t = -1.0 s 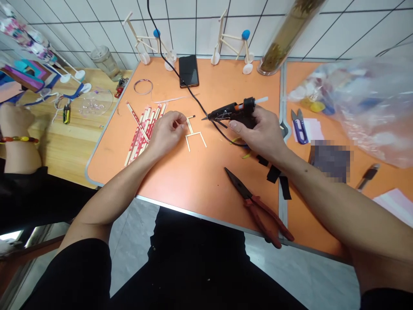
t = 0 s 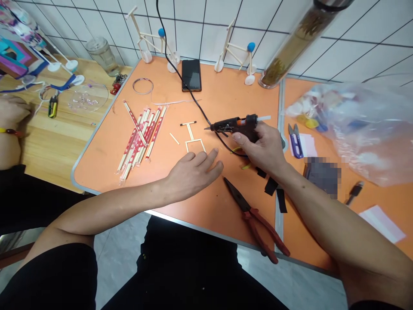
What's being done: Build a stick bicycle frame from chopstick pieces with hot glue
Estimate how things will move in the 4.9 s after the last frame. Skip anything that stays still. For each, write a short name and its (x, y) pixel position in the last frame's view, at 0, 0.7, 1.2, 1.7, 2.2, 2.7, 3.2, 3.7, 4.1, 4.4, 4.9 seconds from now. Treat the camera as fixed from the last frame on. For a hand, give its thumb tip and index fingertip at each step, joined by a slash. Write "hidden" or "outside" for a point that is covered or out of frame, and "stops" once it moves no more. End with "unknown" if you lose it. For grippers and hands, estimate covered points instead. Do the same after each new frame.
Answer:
black hot glue gun: (237, 126) (233, 132) (231, 134) (231, 133) (231, 133) (230, 135) stops
left hand: (208, 170)/(217, 164) (217, 189)/(214, 168) stops
right hand: (232, 134)/(233, 125) (229, 140)/(232, 136) (226, 141)/(231, 140) (227, 142)/(230, 139) (227, 141)/(230, 139) (225, 143)/(229, 141) stops

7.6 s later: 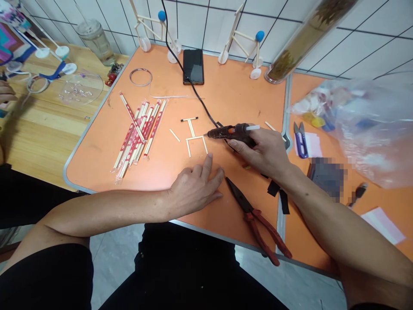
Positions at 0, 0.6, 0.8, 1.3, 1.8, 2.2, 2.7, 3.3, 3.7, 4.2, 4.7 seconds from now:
black hot glue gun: (232, 133) (232, 133) (231, 134) (230, 135) (230, 133) (231, 134) (232, 133) (250, 114) (248, 114) (256, 106) (253, 106)
left hand: (218, 191)/(218, 169) (218, 192)/(218, 169) (218, 191)/(218, 169) (218, 192)/(217, 169) (217, 191)/(218, 169) (218, 191)/(218, 169) (218, 192)/(218, 169) (218, 191)/(218, 170) (219, 191)/(219, 170) (217, 193)/(222, 174) (226, 197)/(226, 184)
right hand: (229, 141)/(232, 137) (229, 142)/(230, 137) (227, 143)/(230, 138) (227, 143)/(228, 138) (227, 142)/(229, 138) (227, 142)/(229, 137) (229, 142)/(231, 137) (242, 123)/(245, 122) (240, 123)/(244, 121) (251, 113)/(259, 113) (249, 115)/(262, 108)

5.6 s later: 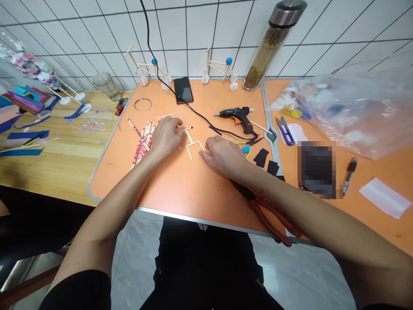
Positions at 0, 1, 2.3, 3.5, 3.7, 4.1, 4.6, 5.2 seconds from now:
glued chopstick handlebar and fork frame: (189, 138) (190, 140) (196, 136) (187, 129) (189, 120) (192, 121) stops
short chopstick piece: (201, 146) (208, 145) (206, 136) (208, 130) (223, 115) (217, 120) stops
left hand: (181, 131)/(181, 127) (183, 136)/(191, 136) (199, 139)/(196, 139) (197, 125)/(195, 128) (199, 114)/(195, 119) (205, 116)/(199, 121) stops
right hand: (203, 151)/(207, 150) (217, 145)/(211, 148) (202, 142)/(202, 145) (205, 133)/(203, 135) (225, 122)/(221, 124) (225, 123)/(219, 127) stops

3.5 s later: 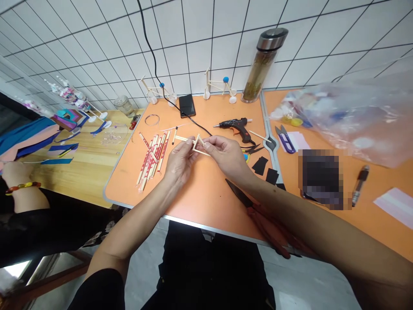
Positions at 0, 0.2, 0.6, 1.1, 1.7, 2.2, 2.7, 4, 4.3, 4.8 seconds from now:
glued chopstick handlebar and fork frame: (187, 140) (189, 132) (192, 133) (192, 133) (193, 133) (192, 133) (191, 136) stops
short chopstick piece: (203, 140) (216, 128) (211, 132) (210, 132) (210, 132) (210, 135) (208, 140) (209, 145) stops
left hand: (195, 136)/(194, 139) (196, 127)/(194, 131) (202, 129)/(198, 132) (202, 129)/(198, 133) (202, 129)/(199, 134) (203, 130)/(198, 136) (203, 135)/(197, 140) (208, 138)/(198, 144) stops
right hand: (201, 143)/(201, 145) (219, 133)/(217, 135) (220, 134)/(216, 138) (219, 135)/(215, 138) (219, 135)/(215, 138) (215, 138)/(213, 142) (211, 144)/(212, 147) (211, 148)/(210, 150) stops

